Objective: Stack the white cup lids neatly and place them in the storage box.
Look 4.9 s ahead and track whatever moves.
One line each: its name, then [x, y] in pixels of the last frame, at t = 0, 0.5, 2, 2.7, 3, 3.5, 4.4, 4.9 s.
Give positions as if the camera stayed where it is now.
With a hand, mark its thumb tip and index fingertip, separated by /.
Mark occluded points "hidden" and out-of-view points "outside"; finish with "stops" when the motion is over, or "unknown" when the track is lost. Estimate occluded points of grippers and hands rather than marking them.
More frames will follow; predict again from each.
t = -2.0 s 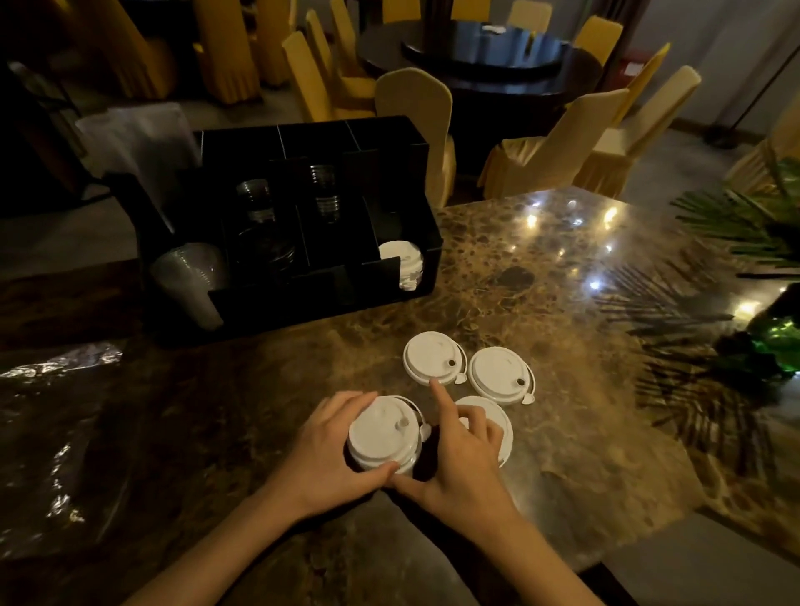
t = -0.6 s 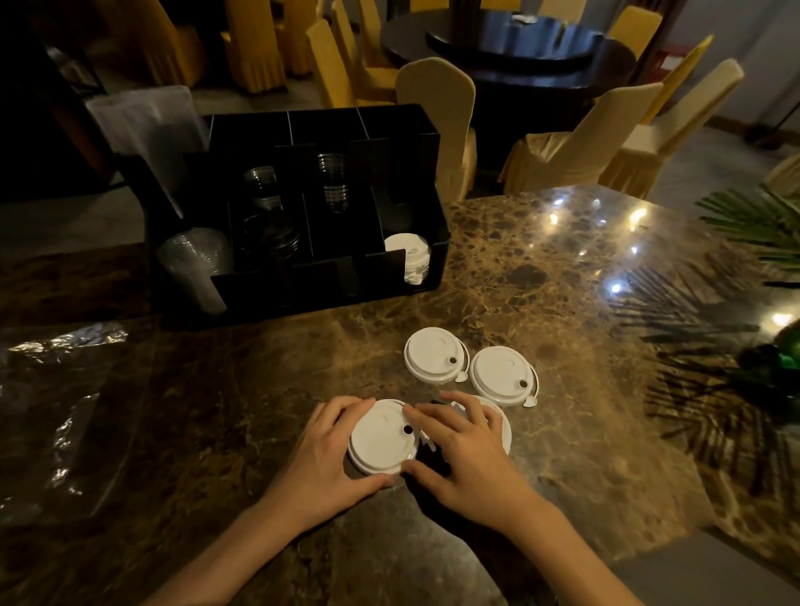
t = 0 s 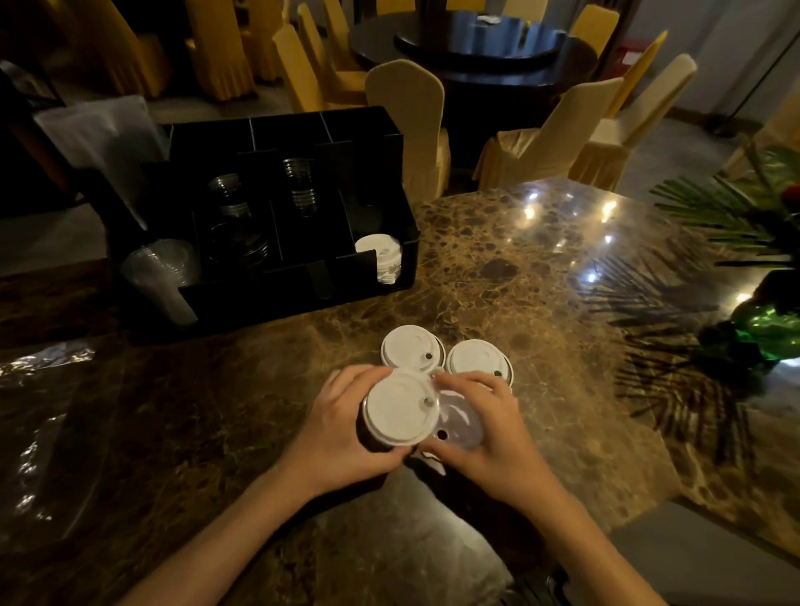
stack of white cup lids: [401, 407] [460, 412] [489, 357] [427, 331] [406, 343] [420, 347] [404, 332] [410, 326]
left hand: [408, 453]/[392, 372] [455, 448]/[461, 370] [509, 388]/[489, 331] [444, 360]/[424, 308] [425, 371]/[400, 317] [429, 378]/[412, 311] [409, 358]/[391, 297] [403, 359]/[403, 279]
right hand: [420, 444]/[434, 377] [481, 444]/[489, 384] [503, 379]/[506, 352] [448, 351]/[462, 308] [422, 365]/[429, 325] [428, 372]/[435, 330] [418, 385]/[447, 315] [401, 376]/[441, 295]

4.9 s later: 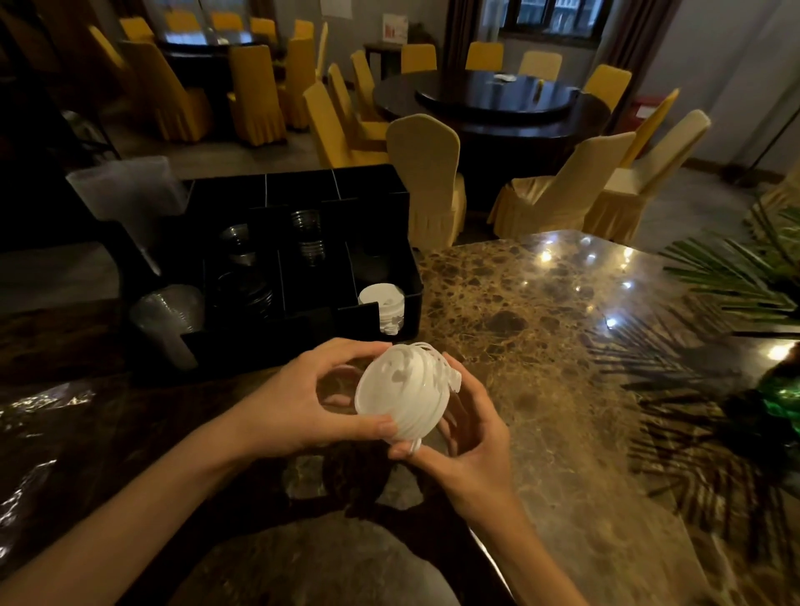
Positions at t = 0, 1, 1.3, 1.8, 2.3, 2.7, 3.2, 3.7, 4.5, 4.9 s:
stack of white cup lids: [404, 391] [391, 405] [389, 408] [382, 409] [370, 409] [369, 413] [358, 404] [356, 405] [368, 409] [363, 405]
left hand: [392, 429]/[398, 342] [384, 454]/[395, 350] [393, 460]/[395, 348] [389, 470]/[393, 342] [370, 471]/[381, 345] [381, 473]/[396, 348] [365, 454]/[374, 345] [360, 437]/[366, 349] [371, 489]/[388, 336] [370, 478]/[386, 333]
right hand: [392, 444]/[438, 358] [394, 455]/[420, 358] [386, 466]/[417, 365] [370, 466]/[417, 365] [374, 453]/[405, 351] [376, 433]/[380, 363] [366, 453]/[392, 352] [349, 459]/[386, 364] [361, 441]/[401, 350] [372, 443]/[399, 350]

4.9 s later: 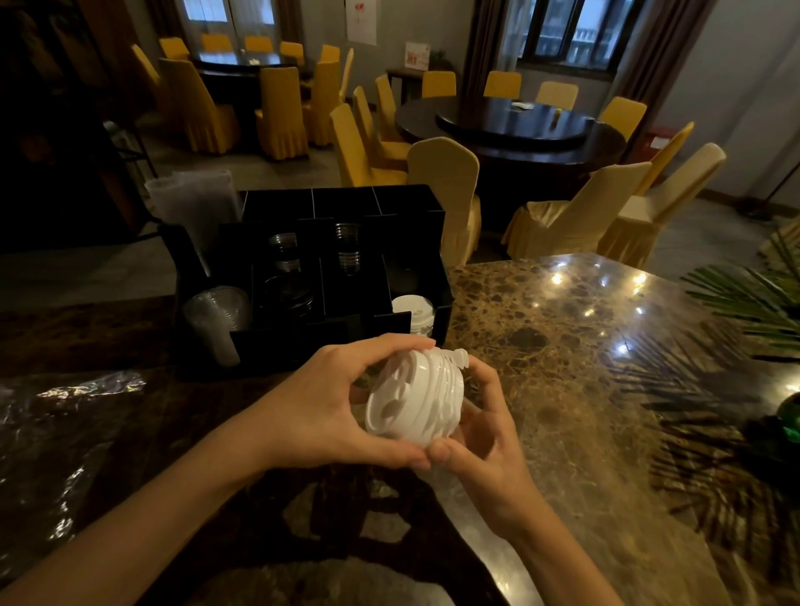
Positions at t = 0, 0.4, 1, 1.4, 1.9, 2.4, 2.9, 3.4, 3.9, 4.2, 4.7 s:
stack of white cup lids: [416, 399] [415, 383] [403, 382] [381, 387] [402, 369] [422, 316] [428, 270] [421, 275] [415, 283] [413, 290] [412, 297]
left hand: [427, 462]/[441, 334] [421, 438]/[429, 327] [423, 442]/[426, 328] [394, 436]/[406, 333] [387, 391]/[381, 326] [401, 309]/[399, 296] [384, 288]/[411, 293] [371, 301]/[416, 304] [369, 312]/[418, 307] [383, 313]/[414, 304] [398, 302]/[406, 292]
right hand: [422, 435]/[447, 351] [403, 443]/[442, 340] [395, 436]/[442, 344] [418, 396]/[408, 358] [420, 375]/[409, 362] [422, 358]/[434, 286] [431, 309]/[435, 252] [439, 301]/[430, 263] [432, 312]/[427, 280] [431, 325]/[430, 292] [428, 327]/[427, 301]

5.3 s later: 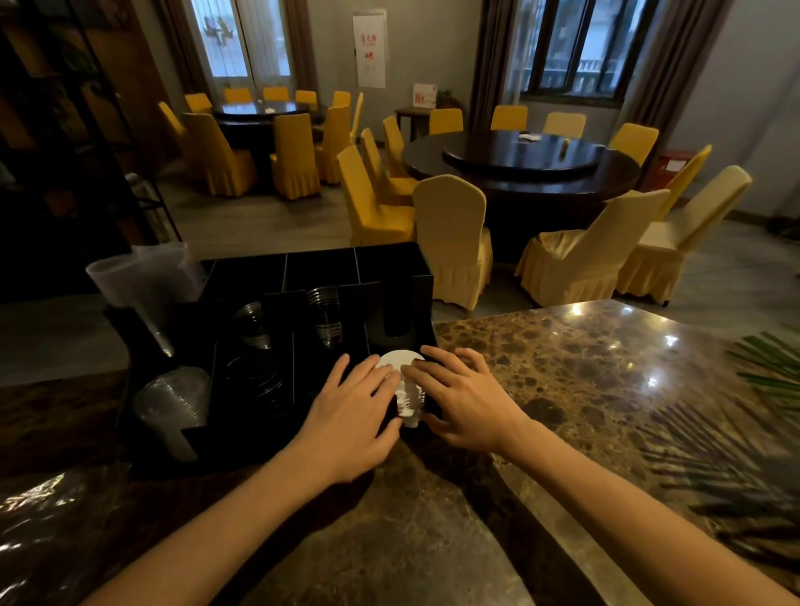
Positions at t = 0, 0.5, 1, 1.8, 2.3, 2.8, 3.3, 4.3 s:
left hand: [405, 414]/[403, 364] [398, 414]/[394, 366] [411, 402]/[394, 367] [403, 412]/[398, 382] [402, 403]/[395, 375] [405, 408]/[396, 367] [404, 410]/[398, 384] [398, 404]/[393, 370]
right hand: [423, 417]/[409, 368] [417, 406]/[416, 380] [410, 405]/[414, 381] [416, 396]/[411, 374] [420, 402]/[413, 381] [418, 411]/[415, 373] [424, 414]/[418, 383] [422, 414]/[409, 369]

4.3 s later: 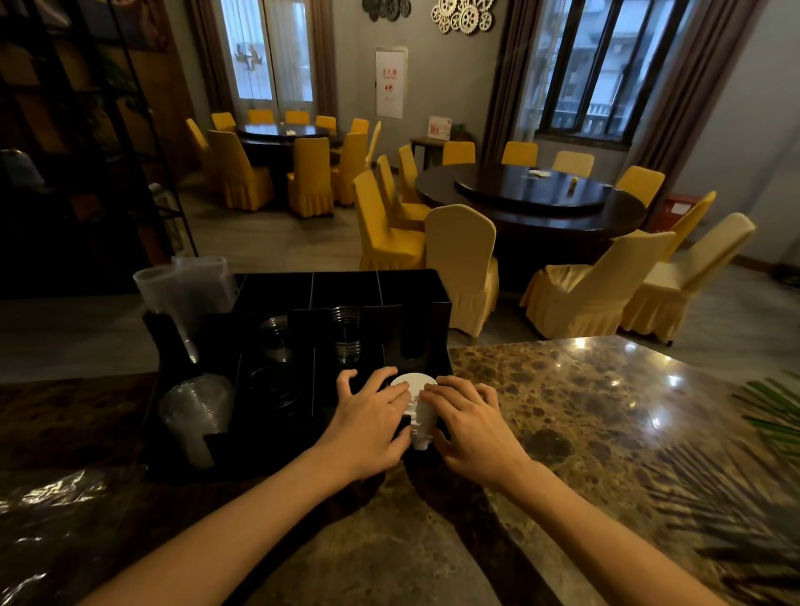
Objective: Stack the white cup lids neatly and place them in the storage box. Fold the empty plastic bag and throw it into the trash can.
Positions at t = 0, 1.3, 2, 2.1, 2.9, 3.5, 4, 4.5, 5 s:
clear plastic bag: [52, 532] [52, 532] [145, 522] [151, 523] [108, 559] [114, 560] [110, 584] [122, 499] [134, 496]
left hand: [412, 425]/[408, 392] outside outside outside outside outside outside outside outside
right hand: [433, 437]/[423, 392] [90, 534]/[124, 433] outside outside [46, 571]/[62, 504] [30, 557]/[32, 499] outside outside outside

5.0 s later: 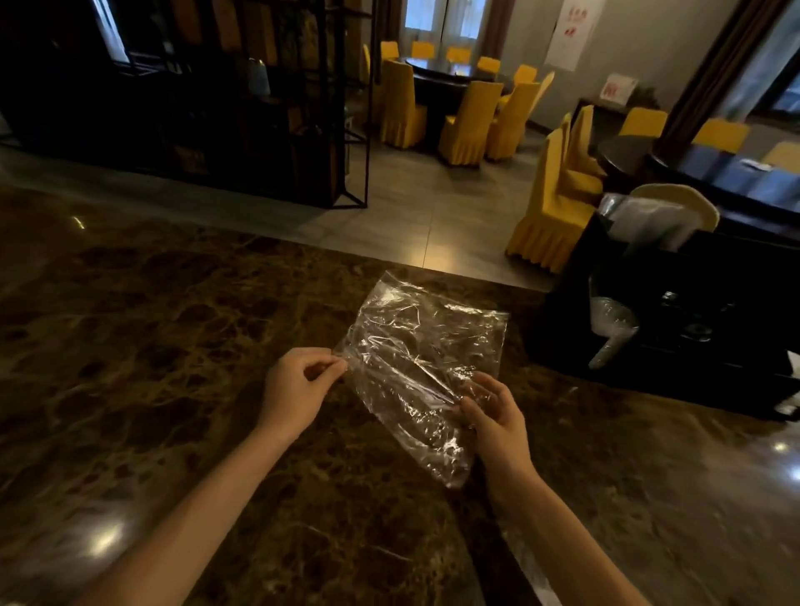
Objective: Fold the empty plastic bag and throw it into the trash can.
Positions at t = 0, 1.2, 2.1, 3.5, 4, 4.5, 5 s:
clear plastic bag: [425, 371] [417, 422] [399, 415] [384, 420] [389, 408] [387, 383] [386, 357]
left hand: [343, 363]/[342, 357] [317, 364]/[327, 363] [289, 337]/[290, 328] [340, 526]/[347, 450] [317, 485]/[323, 470] [284, 454]/[292, 407] [270, 373]/[284, 388]
right hand: [465, 401]/[471, 375] [445, 326]/[450, 294] [488, 325]/[481, 322] [451, 489]/[435, 427] [489, 474]/[473, 439] [509, 380]/[500, 379] [483, 362]/[477, 350]

